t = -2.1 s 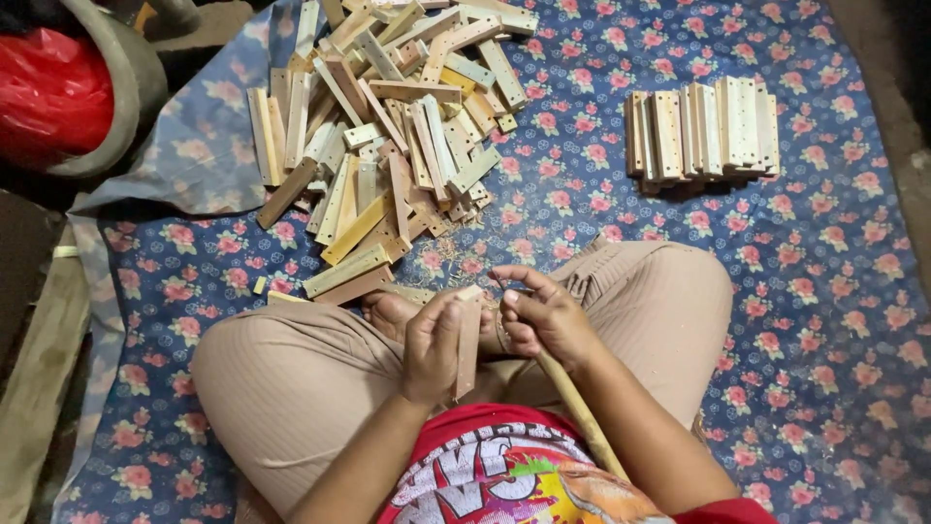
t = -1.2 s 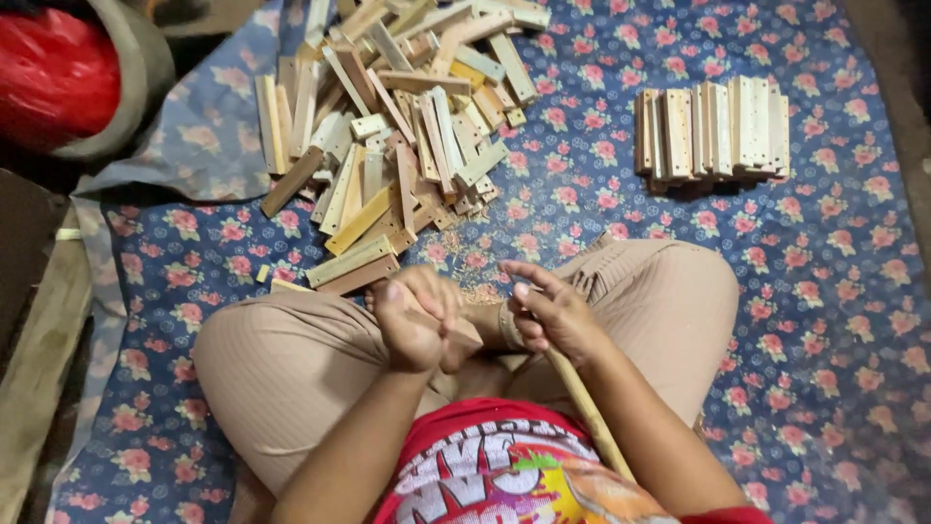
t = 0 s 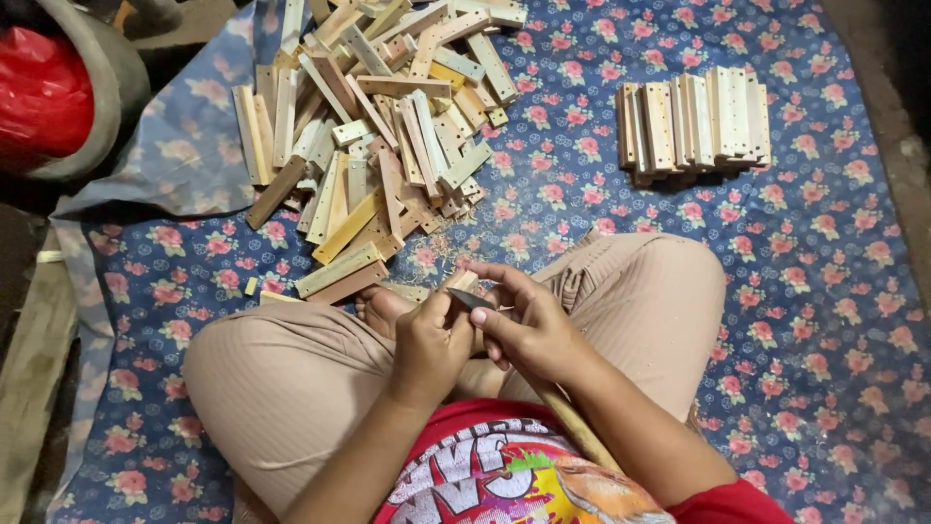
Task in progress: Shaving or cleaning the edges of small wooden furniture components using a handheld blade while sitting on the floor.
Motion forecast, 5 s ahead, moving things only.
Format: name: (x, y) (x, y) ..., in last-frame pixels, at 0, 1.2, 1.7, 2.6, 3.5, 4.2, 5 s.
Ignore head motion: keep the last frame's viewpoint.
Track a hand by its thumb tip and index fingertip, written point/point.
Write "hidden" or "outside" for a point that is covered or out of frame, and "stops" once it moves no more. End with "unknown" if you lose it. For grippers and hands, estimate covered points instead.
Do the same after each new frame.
pinkish wooden slat with holes: (461, 313) (476, 329) (466, 315) (446, 323) (454, 336) (464, 327) (451, 327)
left hand: (465, 311)/(466, 271) (471, 317)/(469, 283) (464, 308)/(463, 270) (455, 297)/(452, 295) (472, 299)/(462, 280) (478, 309)/(462, 293) (461, 293)/(468, 293)
right hand: (475, 313)/(468, 267) (488, 315)/(478, 277) (484, 311)/(473, 270) (481, 318)/(463, 290) (502, 306)/(485, 280) (497, 309)/(483, 277) (489, 314)/(473, 280)

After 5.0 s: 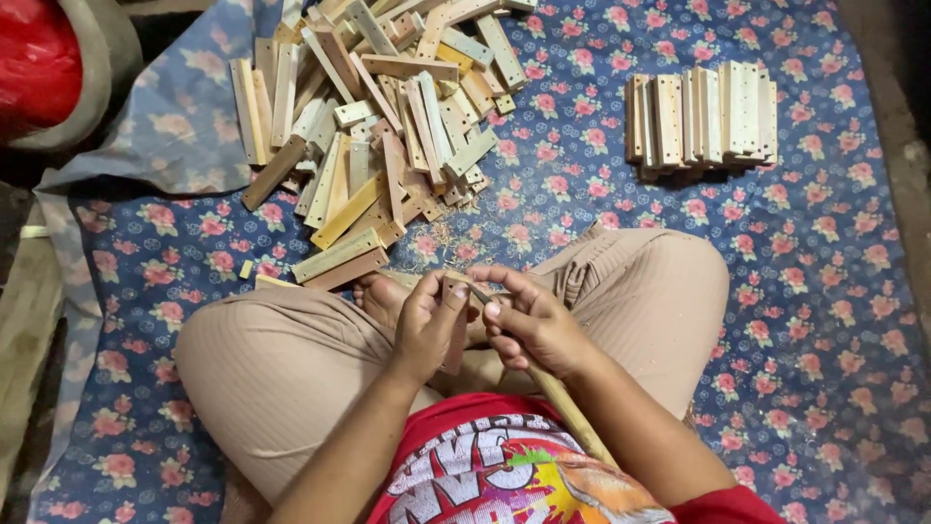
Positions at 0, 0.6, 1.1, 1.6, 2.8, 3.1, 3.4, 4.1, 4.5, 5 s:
knife with long wooden handle: (547, 381) (548, 383) (573, 367) (677, 274) (645, 283) (566, 358) (543, 385) (576, 351) (545, 382) (557, 360)
pinkish wooden slat with holes: (454, 320) (451, 309) (454, 268) (646, 132) (682, 111) stops
pale greenish wooden slat with holes: (471, 151) (471, 151) (471, 151) (471, 151) (492, 142) (480, 275) (455, 294) (457, 302) (450, 307) (447, 319)
left hand: (463, 285)/(469, 285) (463, 290)/(467, 297) (421, 241)/(423, 232) (639, 139)/(618, 133) (514, 145)/(506, 143) (480, 274)/(485, 273) (457, 312)/(455, 264) (472, 302)/(481, 278) (456, 289)/(466, 295) (457, 298)/(459, 308)
right hand: (491, 307)/(475, 272) (494, 310)/(477, 272) (505, 301)/(505, 259) (674, 185)/(687, 170) (640, 179)/(618, 162) (503, 283)/(492, 239) (474, 315)/(459, 257) (533, 261)/(518, 227) (481, 305)/(467, 267) (504, 282)/(488, 255)

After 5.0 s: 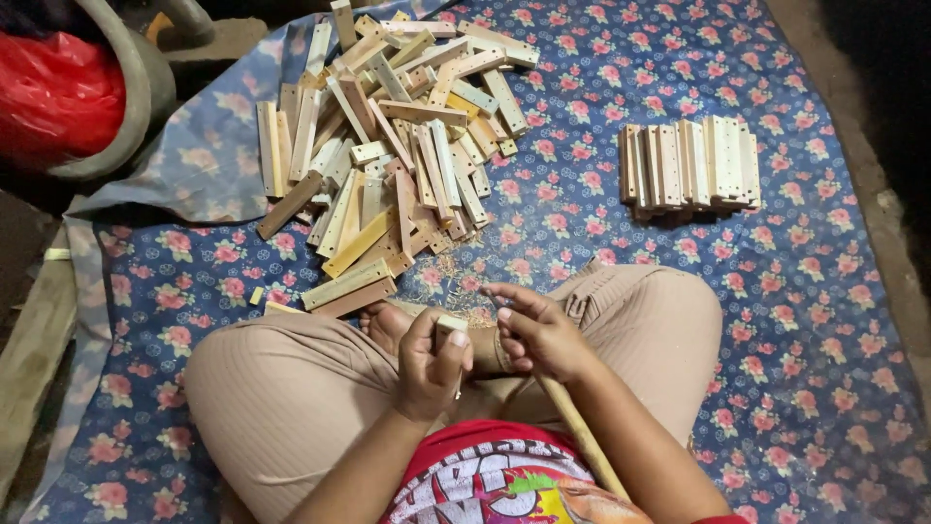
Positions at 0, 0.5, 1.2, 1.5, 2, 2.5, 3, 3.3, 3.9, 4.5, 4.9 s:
knife with long wooden handle: (557, 393) (545, 398) (538, 411) (535, 413) (535, 414) (551, 396) (539, 413) (544, 411) (542, 408) (535, 413) (550, 397)
left hand: (462, 328)/(463, 338) (438, 310)/(447, 301) (438, 318)/(450, 302) (448, 322)/(459, 312) (450, 327)/(459, 315) (447, 332)/(458, 324) (458, 322)/(471, 331) (455, 324)/(476, 323) (452, 321)/(475, 318) (446, 339)/(450, 345) (386, 308)/(415, 334)
right hand: (507, 315)/(491, 289) (496, 326)/(481, 297) (481, 339)/(465, 301) (473, 344)/(462, 302) (474, 343)/(460, 302) (496, 315)/(478, 286) (485, 342)/(467, 307) (488, 341)/(468, 313) (483, 335)/(463, 305) (481, 332)/(461, 307) (499, 318)/(483, 310)

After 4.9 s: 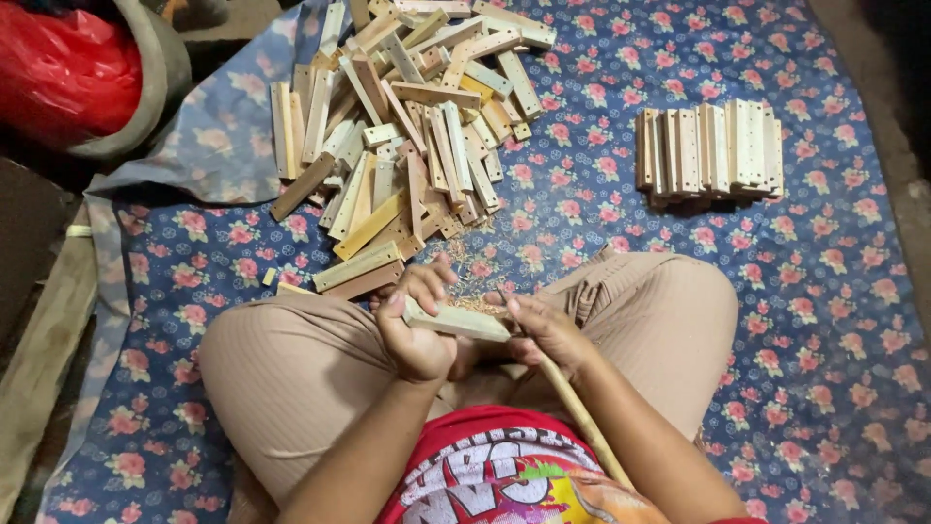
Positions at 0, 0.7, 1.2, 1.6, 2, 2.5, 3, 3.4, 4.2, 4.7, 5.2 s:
pale greenish wooden slat with holes: (455, 320) (475, 308) (484, 310) (480, 309) (464, 327) (468, 330) (464, 335) (470, 331) (470, 333) (462, 334) (463, 331)
left hand: (397, 291)/(427, 317) (482, 308)/(481, 271) (490, 313)/(490, 285) (482, 308)/(485, 284) (472, 292)/(477, 293) (479, 304)/(477, 317) (459, 289)/(456, 280) (473, 294)/(470, 276) (465, 301)/(467, 290) (448, 292)/(476, 290) (470, 302)/(481, 317)
right hand: (511, 305)/(495, 297) (516, 296)/(509, 255) (523, 290)/(510, 268) (503, 306)/(491, 271) (508, 312)/(493, 275) (512, 311)/(495, 284) (516, 305)/(501, 275) (513, 312)/(502, 276) (491, 320)/(482, 281) (513, 311)/(498, 279) (500, 324)/(483, 296)

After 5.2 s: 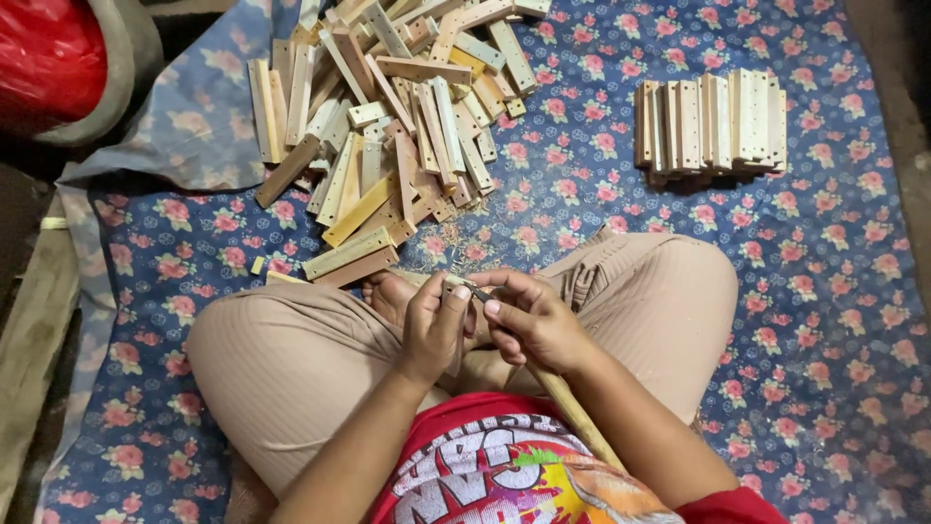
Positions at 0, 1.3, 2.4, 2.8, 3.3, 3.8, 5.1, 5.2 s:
knife with long wooden handle: (551, 381) (596, 356) (719, 233) (721, 236) (699, 243) (629, 284) (554, 385) (558, 380)
pale greenish wooden slat with holes: (454, 317) (474, 353) (704, 116) stops
pale cream wooden slat with holes: (512, 55) (512, 55) (512, 55) (512, 55) (519, 68) (527, 200) (469, 304) (470, 304)
left hand: (461, 288)/(472, 303) (477, 302)/(496, 318) (697, 129)/(676, 123) (589, 91)/(602, 70) (532, 105)/(533, 103) (513, 168)/(506, 155) (474, 305)/(474, 293) (475, 301)/(474, 286)
right hand: (492, 308)/(474, 281) (550, 256)/(533, 227) (715, 162)/(724, 147) (710, 169)/(711, 150) (688, 178)/(676, 157) (611, 207)/(595, 182) (489, 310)/(474, 273) (494, 301)/(478, 272)

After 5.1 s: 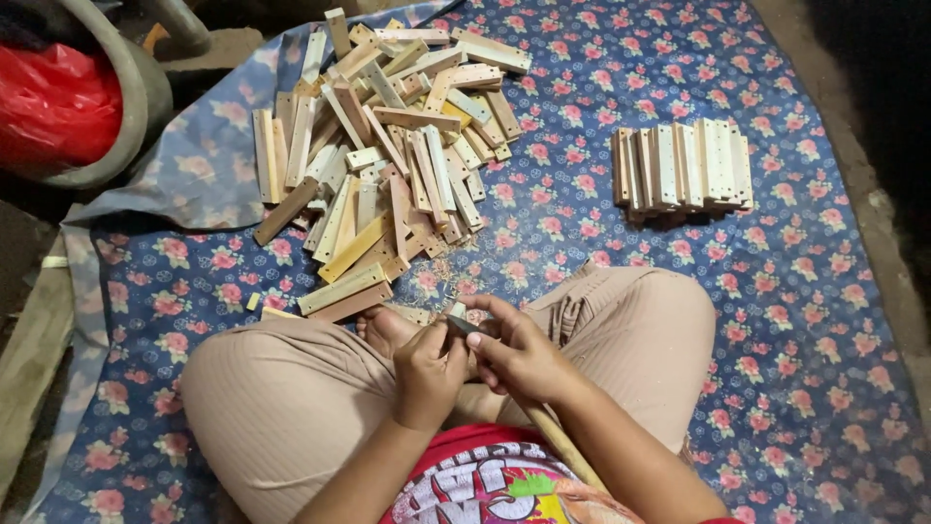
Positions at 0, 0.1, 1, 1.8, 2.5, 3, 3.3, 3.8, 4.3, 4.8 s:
knife with long wooden handle: (537, 412) (541, 408) (552, 402) (538, 407) (535, 416) (537, 416) (536, 416) (565, 403) (560, 394) (538, 413)
pale cream wooden slat with holes: (455, 335) (456, 335) (456, 346) (446, 367) (454, 355) (453, 356) (457, 364) (460, 369) (460, 362) (449, 344)
left hand: (460, 335)/(460, 325) (461, 332)/(460, 318) (469, 337)/(466, 336) (451, 321)/(440, 314) (460, 332)/(454, 313) (458, 331)/(453, 313) (459, 331)/(454, 316) (472, 337)/(461, 317) (448, 319)/(466, 312) (458, 321)/(462, 330)
right hand: (474, 340)/(460, 305) (478, 332)/(464, 304) (498, 322)/(481, 301) (489, 333)/(472, 308) (477, 342)/(465, 304) (482, 340)/(468, 304) (476, 342)/(465, 304) (515, 316)/(502, 291) (515, 309)/(501, 282) (484, 343)/(469, 310)

